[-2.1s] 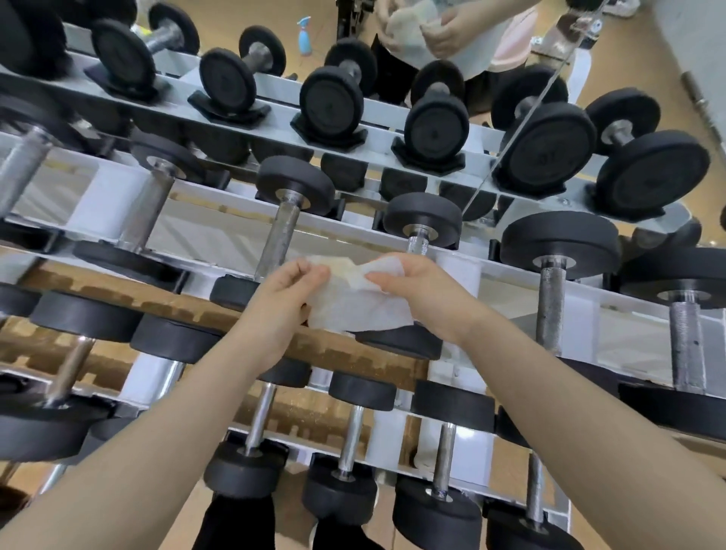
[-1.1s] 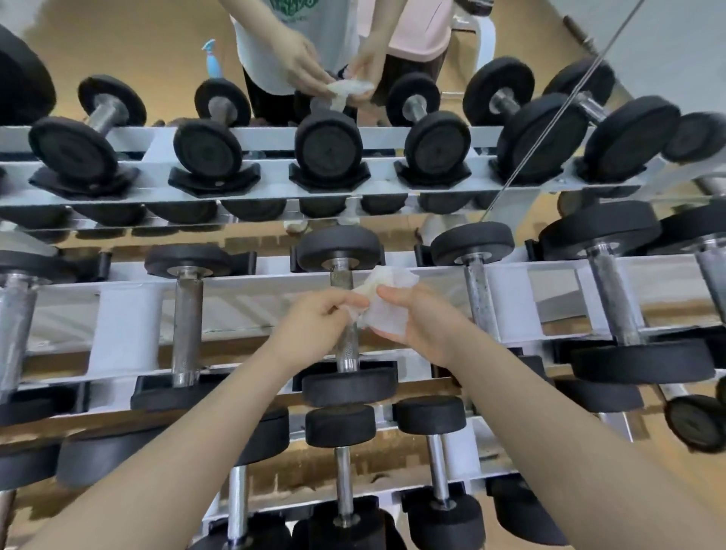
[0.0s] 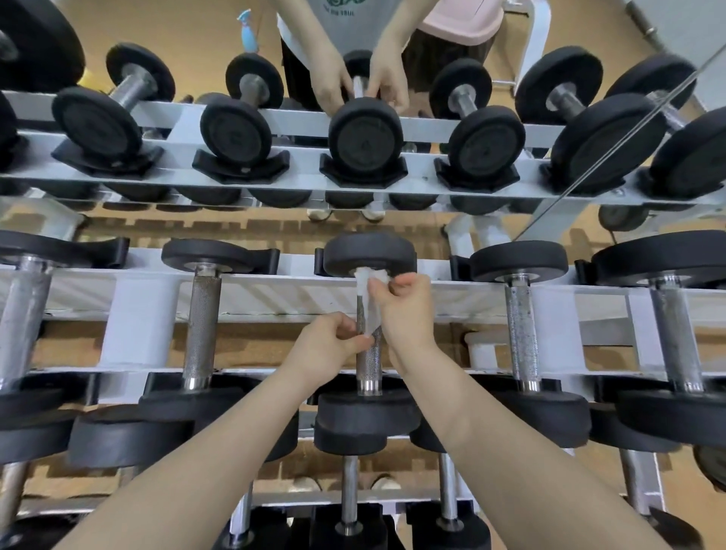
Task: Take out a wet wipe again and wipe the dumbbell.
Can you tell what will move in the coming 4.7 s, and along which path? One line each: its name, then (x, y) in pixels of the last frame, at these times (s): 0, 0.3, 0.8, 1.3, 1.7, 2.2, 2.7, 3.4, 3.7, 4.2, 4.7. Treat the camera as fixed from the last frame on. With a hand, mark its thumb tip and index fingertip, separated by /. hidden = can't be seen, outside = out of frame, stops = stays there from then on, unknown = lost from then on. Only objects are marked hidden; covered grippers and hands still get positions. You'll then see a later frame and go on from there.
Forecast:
white wet wipe: (371, 289) (361, 296) (359, 297) (372, 295) (369, 323) (366, 288) (369, 345) (363, 343) (372, 331) (362, 308) (369, 311)
left hand: (370, 335)/(361, 335) (373, 344)/(363, 335) (374, 345)/(363, 337) (372, 344)/(365, 336) (369, 349)/(356, 341) (351, 358)/(342, 347) (358, 355)/(351, 341) (318, 319)/(319, 319) (359, 328)/(364, 325) (362, 308)/(373, 314) (363, 273)/(356, 283)
right hand: (373, 278)/(380, 281) (367, 277)/(361, 288) (359, 279)/(363, 288) (372, 281)/(361, 287) (359, 332)/(360, 332) (356, 287)/(358, 292) (354, 374)/(360, 350) (384, 325)/(389, 323) (392, 315)/(405, 302) (370, 297)/(361, 303) (371, 298)/(376, 294)

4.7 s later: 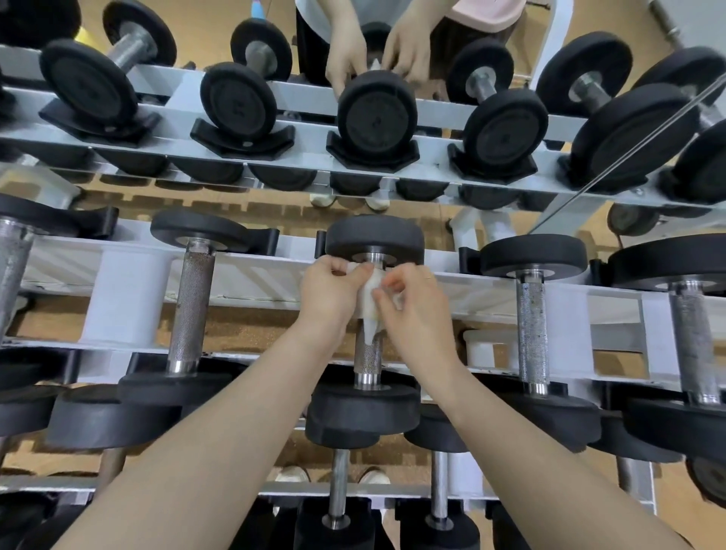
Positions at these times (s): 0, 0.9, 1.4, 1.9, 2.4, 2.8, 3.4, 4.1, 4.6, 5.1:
white wet wipe: (372, 299) (370, 289) (373, 273) (373, 333) (379, 316) (356, 364) (337, 368) (347, 359) (348, 342) (357, 268)
left hand: (368, 259)/(360, 269) (339, 310)/(355, 316) (353, 370)/(367, 374) (353, 404)/(363, 389) (349, 324)/(344, 327) (344, 396)/(353, 390) (341, 434)/(344, 387) (343, 431)/(349, 389) (343, 433)/(349, 390) (342, 427)/(348, 389)
right hand: (375, 286)/(380, 282) (362, 289)/(360, 298) (363, 259)/(370, 268) (355, 375)/(355, 355) (381, 320)/(379, 313) (370, 377)/(353, 382) (351, 375)/(354, 372) (375, 357)/(358, 362) (375, 341)/(355, 345) (375, 283)/(363, 278)

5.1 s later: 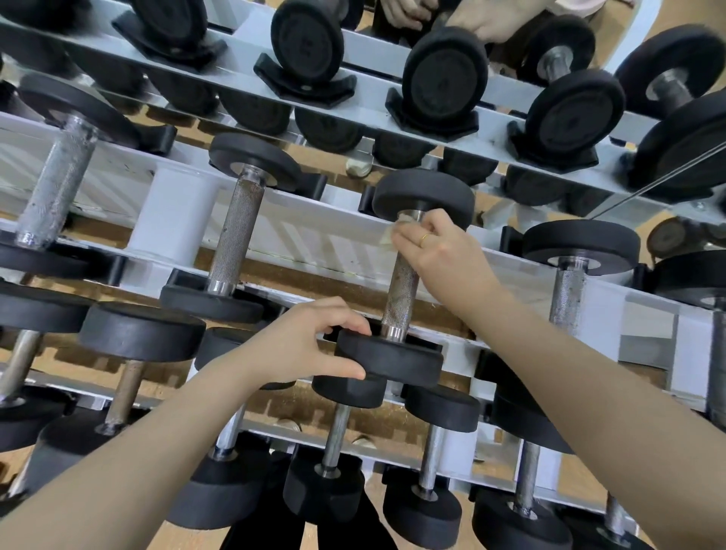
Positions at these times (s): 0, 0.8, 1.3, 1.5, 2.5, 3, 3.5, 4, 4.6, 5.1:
white wet wipe: (400, 226) (425, 288) (421, 333) (392, 325) (377, 287) (379, 286) (400, 227) (371, 314) (414, 320) (401, 312)
left hand: (364, 370)/(376, 336) (367, 371)/(382, 336) (367, 372)/(382, 335) (369, 373)/(384, 334) (368, 371)/(379, 330) (366, 371)/(375, 339) (362, 371)/(370, 336) (365, 371)/(371, 333) (366, 370)/(371, 333) (371, 339)/(372, 284)
right hand: (416, 242)/(404, 237) (429, 278)/(418, 263) (434, 331)/(416, 326) (416, 334)/(394, 328) (405, 290)/(396, 291) (420, 290)/(394, 292) (421, 228)/(419, 231) (412, 324)/(398, 318) (415, 335)/(414, 332) (425, 314)/(402, 305)

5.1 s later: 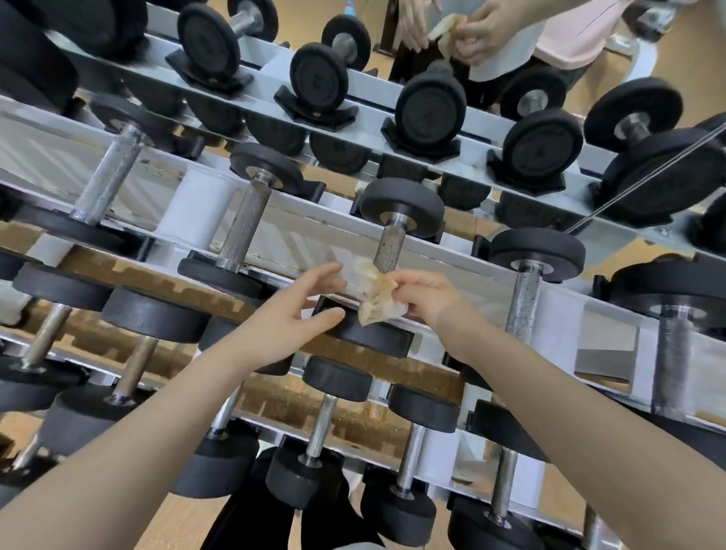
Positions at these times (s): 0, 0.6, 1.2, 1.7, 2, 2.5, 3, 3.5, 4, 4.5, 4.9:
white wet wipe: (372, 290) (301, 322) (181, 227) (158, 201) (175, 237) (221, 218) (272, 177) (267, 187) (257, 196) (252, 190) (250, 235)
left hand: (344, 308)/(348, 263) (267, 282)/(266, 297) (127, 215)/(123, 220) (156, 179)/(148, 130) (197, 191)/(205, 196) (219, 196)/(228, 201) (220, 205)/(229, 200) (220, 216)/(237, 201) (215, 234)/(240, 218) (208, 235)/(230, 220) (212, 238)/(234, 220)
right hand: (392, 295)/(372, 284) (289, 312)/(285, 298) (235, 241)/(231, 230) (173, 218)/(175, 206) (181, 214)/(167, 173) (232, 204)/(230, 213) (264, 183)/(262, 181) (264, 220)/(252, 194) (263, 253)/(247, 217) (259, 213)/(250, 192) (254, 257)/(228, 246)

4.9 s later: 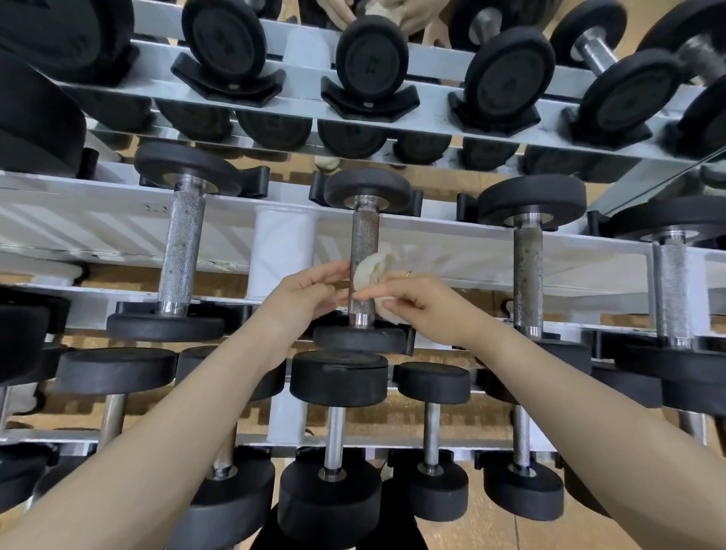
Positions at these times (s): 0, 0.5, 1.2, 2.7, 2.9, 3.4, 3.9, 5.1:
white wet wipe: (375, 277) (347, 216) (351, 265) (388, 239) (388, 242) (391, 307) (375, 287) (383, 224)
left hand: (337, 291)/(354, 264) (330, 298)/(342, 270) (314, 301)/(329, 276) (363, 351)/(350, 330) (360, 350)/(350, 331) (361, 349)/(350, 330) (367, 358)/(339, 300) (365, 352)/(341, 306)
right hand: (386, 300)/(355, 296) (373, 229)/(355, 216) (370, 299)/(356, 302) (390, 226)/(387, 227) (391, 229)/(381, 223) (384, 295)/(378, 300) (361, 270)/(350, 270) (367, 249)/(359, 225)

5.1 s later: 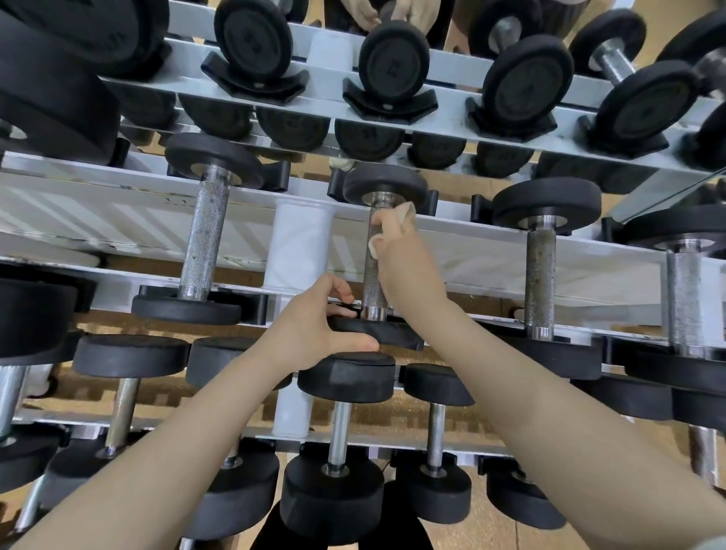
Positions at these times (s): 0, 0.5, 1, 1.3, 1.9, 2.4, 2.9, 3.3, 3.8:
white wet wipe: (399, 221) (359, 218) (359, 294) (361, 243) (359, 225) (357, 303) (359, 302) (361, 259) (368, 306)
left hand: (378, 343)/(355, 298) (378, 345)/(348, 303) (378, 346)/(350, 301) (382, 349)/(356, 309) (381, 349)/(343, 317) (378, 343)/(336, 300) (372, 338)/(339, 309) (371, 337)/(341, 313) (373, 335)/(343, 293)
right hand: (383, 245)/(376, 221) (399, 250)/(371, 237) (372, 306)/(362, 307) (397, 249)/(370, 235) (394, 231)/(381, 235) (364, 290)/(357, 308) (373, 297)/(369, 303) (403, 254)/(370, 245) (395, 302)/(374, 317)

